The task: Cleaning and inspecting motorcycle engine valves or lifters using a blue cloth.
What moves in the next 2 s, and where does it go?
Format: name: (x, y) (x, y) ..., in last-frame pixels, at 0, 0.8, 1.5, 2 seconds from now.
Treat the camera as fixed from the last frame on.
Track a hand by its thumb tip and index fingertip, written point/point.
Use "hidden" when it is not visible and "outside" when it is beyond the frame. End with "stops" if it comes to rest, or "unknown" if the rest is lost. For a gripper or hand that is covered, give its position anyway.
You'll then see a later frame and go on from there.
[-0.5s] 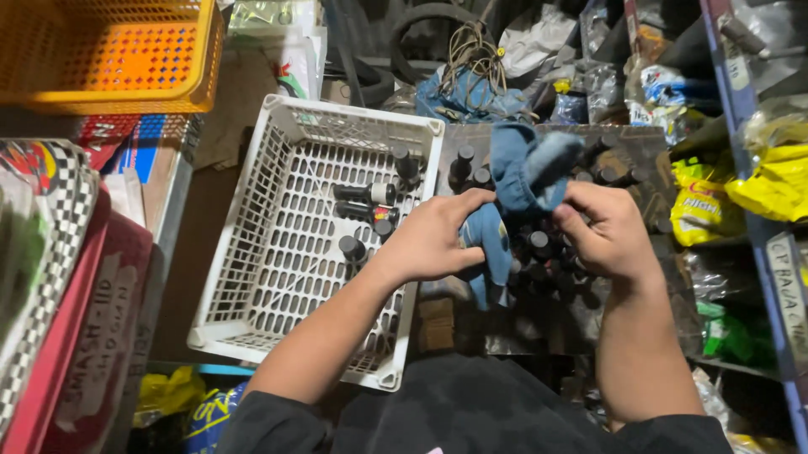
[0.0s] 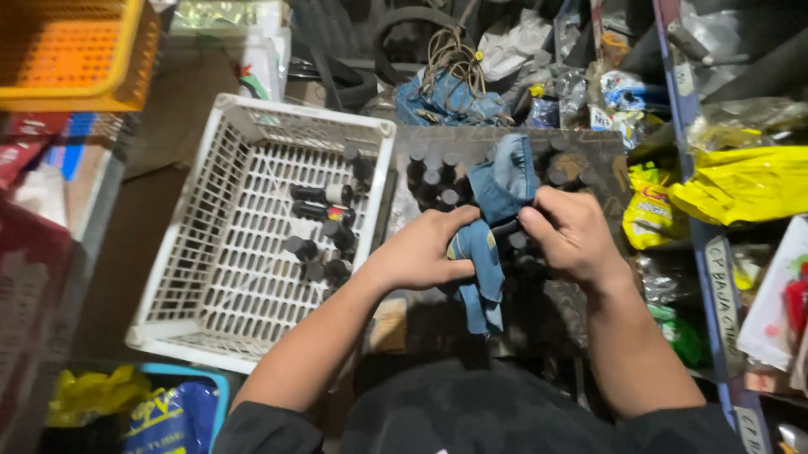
blue cloth: (490, 212) (470, 227) (471, 194) (464, 211)
left hand: (469, 269)/(488, 222) (472, 248)/(460, 230) (463, 256)/(469, 212) (464, 270)/(465, 235)
right hand: (523, 216)/(531, 228) (532, 214)/(529, 187) (529, 208)/(534, 223) (526, 235)/(524, 207)

